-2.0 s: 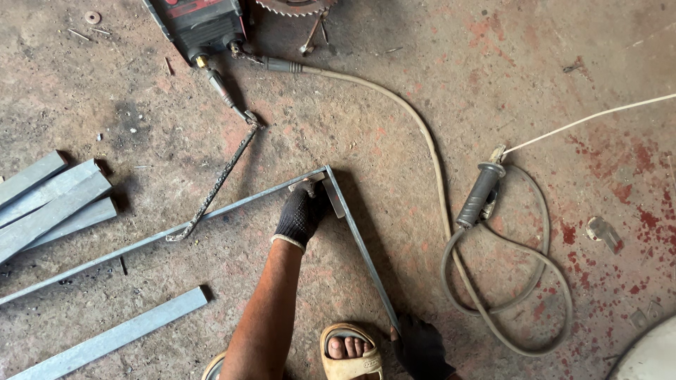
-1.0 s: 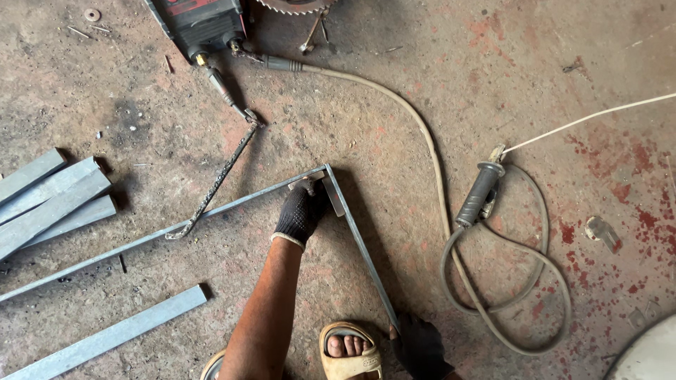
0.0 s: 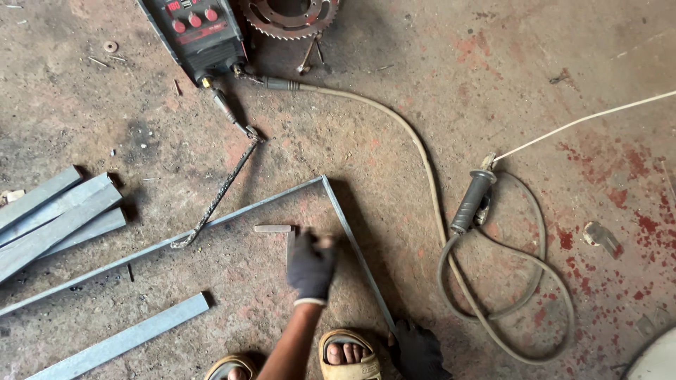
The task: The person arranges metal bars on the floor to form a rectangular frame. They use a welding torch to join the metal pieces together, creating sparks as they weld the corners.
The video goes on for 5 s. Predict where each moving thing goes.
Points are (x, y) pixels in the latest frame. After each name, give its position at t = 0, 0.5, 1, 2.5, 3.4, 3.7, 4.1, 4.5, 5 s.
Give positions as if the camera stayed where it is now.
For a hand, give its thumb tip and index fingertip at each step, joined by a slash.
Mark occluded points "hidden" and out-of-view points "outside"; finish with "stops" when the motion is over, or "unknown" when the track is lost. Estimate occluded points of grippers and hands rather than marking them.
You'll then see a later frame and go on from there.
welding electrode holder with rod: (473, 201) (473, 201) (473, 201) (473, 201) (473, 201) (473, 201) (473, 201) (486, 188) (516, 237)
left hand: (331, 232)/(308, 235) (365, 232)/(353, 243) (362, 227)/(354, 242) (363, 228)/(356, 241) (363, 227)/(355, 241) (363, 225)/(357, 240) (363, 223)/(356, 235) (364, 222)/(356, 234) (363, 220)/(356, 230)
right hand: (392, 341)/(397, 332) (392, 337)/(398, 326) (392, 322)/(412, 306) (329, 188)/(329, 171) (329, 185)/(336, 178) (329, 184)/(331, 161) (417, 180)/(434, 165) (467, 191)/(507, 173) (501, 231)/(506, 210)

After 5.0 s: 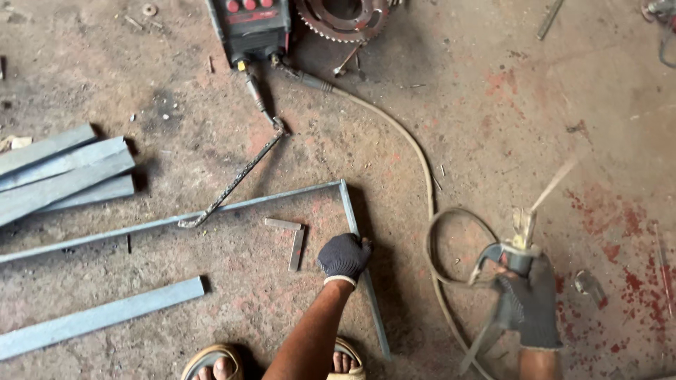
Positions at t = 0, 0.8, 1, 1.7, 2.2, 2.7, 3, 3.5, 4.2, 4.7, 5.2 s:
welding electrode holder with rod: (513, 277) (363, 302) (362, 302) (360, 297) (362, 295) (359, 298) (407, 302) (449, 338) (440, 333) (441, 335) (449, 340)
left hand: (367, 239)/(357, 247) (366, 242)/(358, 252) (366, 241)/(359, 252) (366, 241)/(359, 248) (369, 242)/(363, 244) (370, 239)/(363, 244) (370, 243)/(362, 247) (370, 237)/(362, 245) (369, 239)/(360, 240) (367, 235)/(351, 231) (371, 238)/(362, 247)
right hand: (499, 269)/(506, 250) (356, 321)/(349, 295) (351, 321)/(346, 295) (350, 314)/(349, 294) (352, 311)/(347, 288) (346, 317)/(342, 289) (396, 316)/(393, 292) (436, 352)/(437, 333) (426, 348)/(423, 322) (433, 338)/(426, 327) (434, 349)/(436, 332)

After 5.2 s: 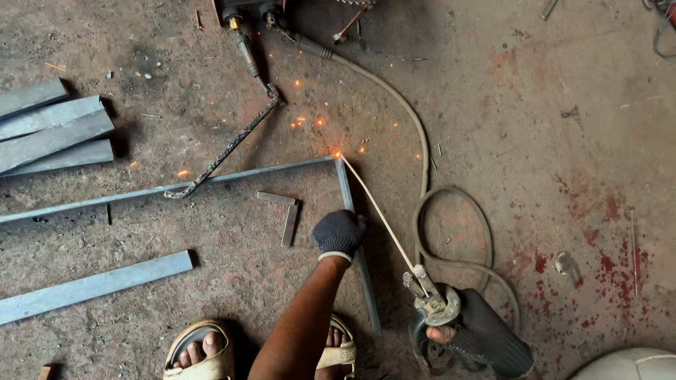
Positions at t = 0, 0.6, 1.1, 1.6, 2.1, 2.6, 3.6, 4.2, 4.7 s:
right hand: (431, 329)/(428, 312) (425, 325)/(422, 304) (423, 332)/(415, 297) (419, 332)/(416, 300) (427, 328)/(426, 305) (429, 327)/(432, 315) (422, 329)/(419, 300) (426, 327)/(421, 299) (428, 322)/(425, 310)

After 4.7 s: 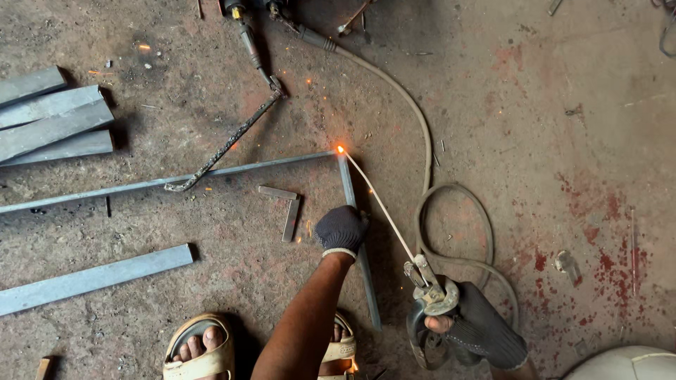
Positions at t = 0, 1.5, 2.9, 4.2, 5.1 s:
welding electrode holder with rod: (441, 310) (455, 258) (463, 214) stops
left hand: (365, 213)/(354, 221) (365, 216)/(352, 222) (291, 189)/(274, 166) (289, 195)/(273, 167) (198, 99)/(178, 80)
right hand: (430, 317)/(425, 305) (436, 259)/(456, 245) (344, 249)/(361, 262) (341, 246)/(357, 253) (277, 219)/(301, 213)

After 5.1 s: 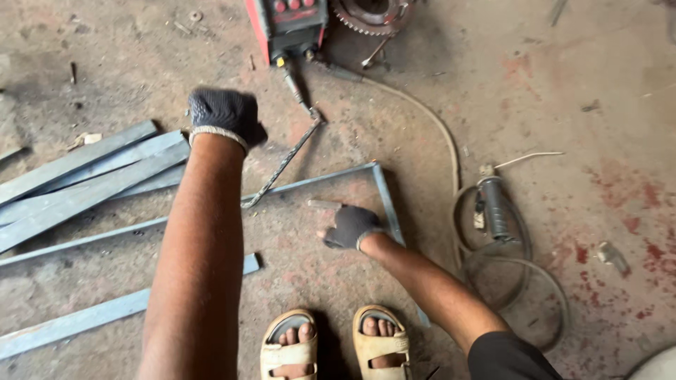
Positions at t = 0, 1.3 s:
small L-shaped metal try square: (333, 208) (387, 140)
right hand: (324, 229)/(342, 222) (380, 157)/(390, 155)

